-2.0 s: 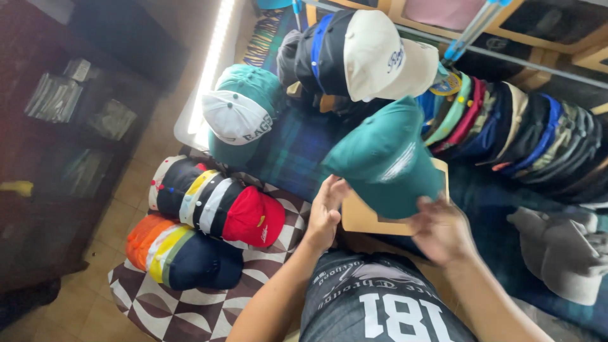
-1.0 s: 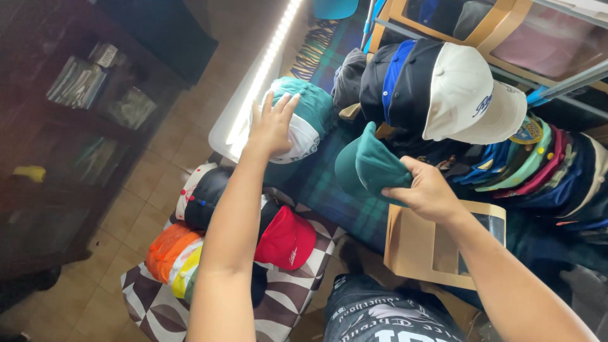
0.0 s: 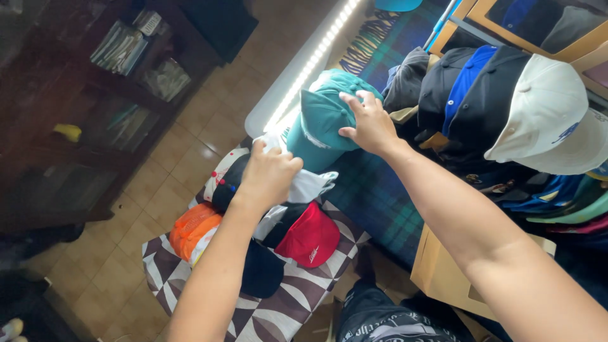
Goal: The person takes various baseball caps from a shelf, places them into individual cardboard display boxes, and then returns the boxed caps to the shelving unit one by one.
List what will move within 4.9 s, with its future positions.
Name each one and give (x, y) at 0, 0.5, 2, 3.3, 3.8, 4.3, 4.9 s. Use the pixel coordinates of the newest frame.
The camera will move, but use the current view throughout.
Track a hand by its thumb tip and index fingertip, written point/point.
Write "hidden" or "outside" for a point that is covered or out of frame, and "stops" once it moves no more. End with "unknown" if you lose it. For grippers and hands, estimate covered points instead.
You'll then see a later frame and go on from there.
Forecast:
dark teal baseball cap: (325, 119) (350, 101) hidden hidden hidden hidden hidden
white and green Eagles cap: (296, 181) (326, 142) (316, 135) stops
cardboard window box: (456, 271) (456, 271) (492, 274) outside outside outside outside
left hand: (283, 177)/(294, 172) (321, 124)/(320, 110) (474, 281)/(462, 252) outside outside outside outside
right hand: (342, 133)/(346, 96) (365, 160)/(370, 133) (542, 298)/(537, 289) outside outside outside outside

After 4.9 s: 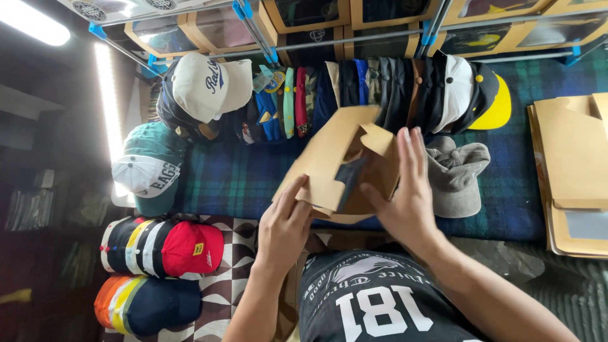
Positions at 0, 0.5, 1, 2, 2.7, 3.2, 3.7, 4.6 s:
cardboard window box: (342, 166) (310, 183) (267, 144) (360, 159) outside outside outside (597, 159)
left hand: (314, 205)/(304, 210) (286, 222)/(274, 227) (208, 146)/(168, 123) (296, 160)/(292, 144) (405, 190)/(397, 170) (392, 233)/(390, 216) (397, 226)/(394, 211) (341, 226)/(338, 203)
right hand: (364, 189)/(403, 131) (370, 186)/(388, 179) (342, 194)/(339, 175) (405, 201)/(410, 185) outside (538, 186)/(554, 165) (542, 180)/(558, 160) (388, 223)/(377, 202)

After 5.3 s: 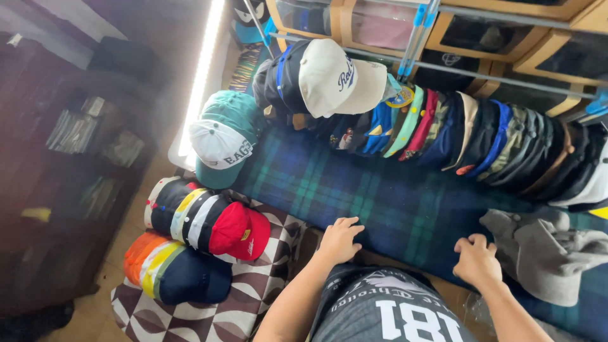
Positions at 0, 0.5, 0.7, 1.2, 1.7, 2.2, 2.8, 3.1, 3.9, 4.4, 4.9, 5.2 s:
cardboard window box: hidden hidden hidden hidden hidden hidden hidden outside (440, 216) (454, 217) (453, 217) (449, 215)
blue and white trucker cap: hidden hidden hidden hidden hidden hidden hidden outside (448, 220) (460, 220) stops
left hand: (358, 247)/(362, 228) (354, 229)/(356, 216) (358, 226)/(358, 215) unknown
right hand: (462, 270)/(456, 251) (461, 257)/(455, 247) (461, 257)/(455, 248) (458, 264)/(455, 259) outside unknown

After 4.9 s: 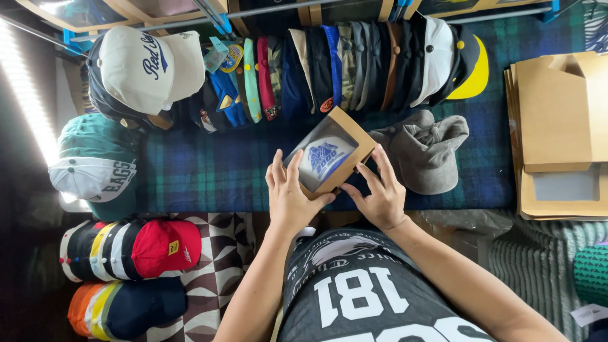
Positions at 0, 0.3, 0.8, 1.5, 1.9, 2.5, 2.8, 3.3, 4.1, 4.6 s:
cardboard window box: (330, 153) (327, 152) (328, 142) (335, 161) (351, 174) (237, 193) (256, 208) (263, 196) (341, 166) (347, 165)
blue and white trucker cap: (325, 159) (324, 158) (328, 151) (336, 170) (332, 175) (370, 88) (201, 49) (153, 62) stops
left hand: (334, 201)/(299, 151) (335, 200)/(298, 151) (343, 183)/(310, 139) (304, 170)/(305, 133) (276, 181)/(281, 182) (175, 223)/(191, 208) (194, 228)/(197, 214) (216, 216)/(205, 199) (330, 173)/(305, 147) (335, 171)/(313, 135)
right hand: (340, 182)/(360, 164) (345, 188)/(358, 170) (349, 182)/(356, 174) (367, 173)/(370, 163) (356, 167)/(362, 162) (407, 110)/(410, 109) (242, 38)/(242, 37) (204, 102)/(209, 78) (343, 161)/(359, 131) (348, 155)/(376, 116)

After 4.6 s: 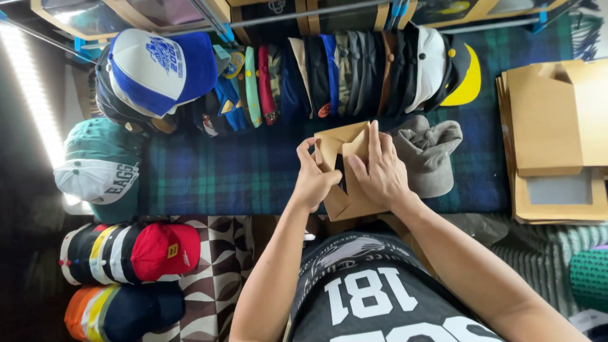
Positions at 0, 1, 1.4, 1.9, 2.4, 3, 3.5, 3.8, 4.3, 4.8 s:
cardboard window box: (349, 171) (362, 173) (357, 170) (338, 144) (320, 133) (385, 141) outside outside (582, 131) (577, 126)
left hand: (336, 175)/(316, 141) (325, 166)/(348, 138) (323, 217)/(312, 193) (271, 160)/(246, 146) (278, 159)/(257, 149) (312, 160)/(309, 147) (394, 179)/(386, 161) (400, 193)/(391, 173) (398, 200)/(389, 185) (365, 185)/(369, 197)
right hand: (350, 159)/(376, 122) (392, 153)/(371, 121) (405, 144)/(395, 141) (397, 161)/(390, 136) (375, 147)/(377, 136) (436, 182)/(451, 159) outside (585, 139)/(599, 112) (510, 136)/(538, 117) (507, 114)/(531, 93)

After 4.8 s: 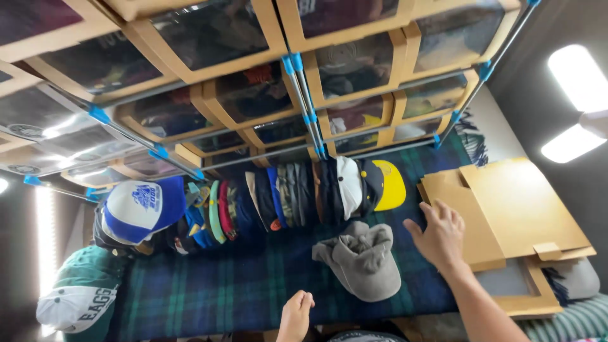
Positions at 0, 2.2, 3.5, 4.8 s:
cardboard window box: hidden (251, 236) (236, 273) (259, 295)
mint green LA cap: hidden (249, 243) (231, 276) (277, 290)
right hand: (408, 221)/(423, 202) (296, 236)/(305, 180) (250, 293)/(255, 287) (286, 300)/(295, 297)

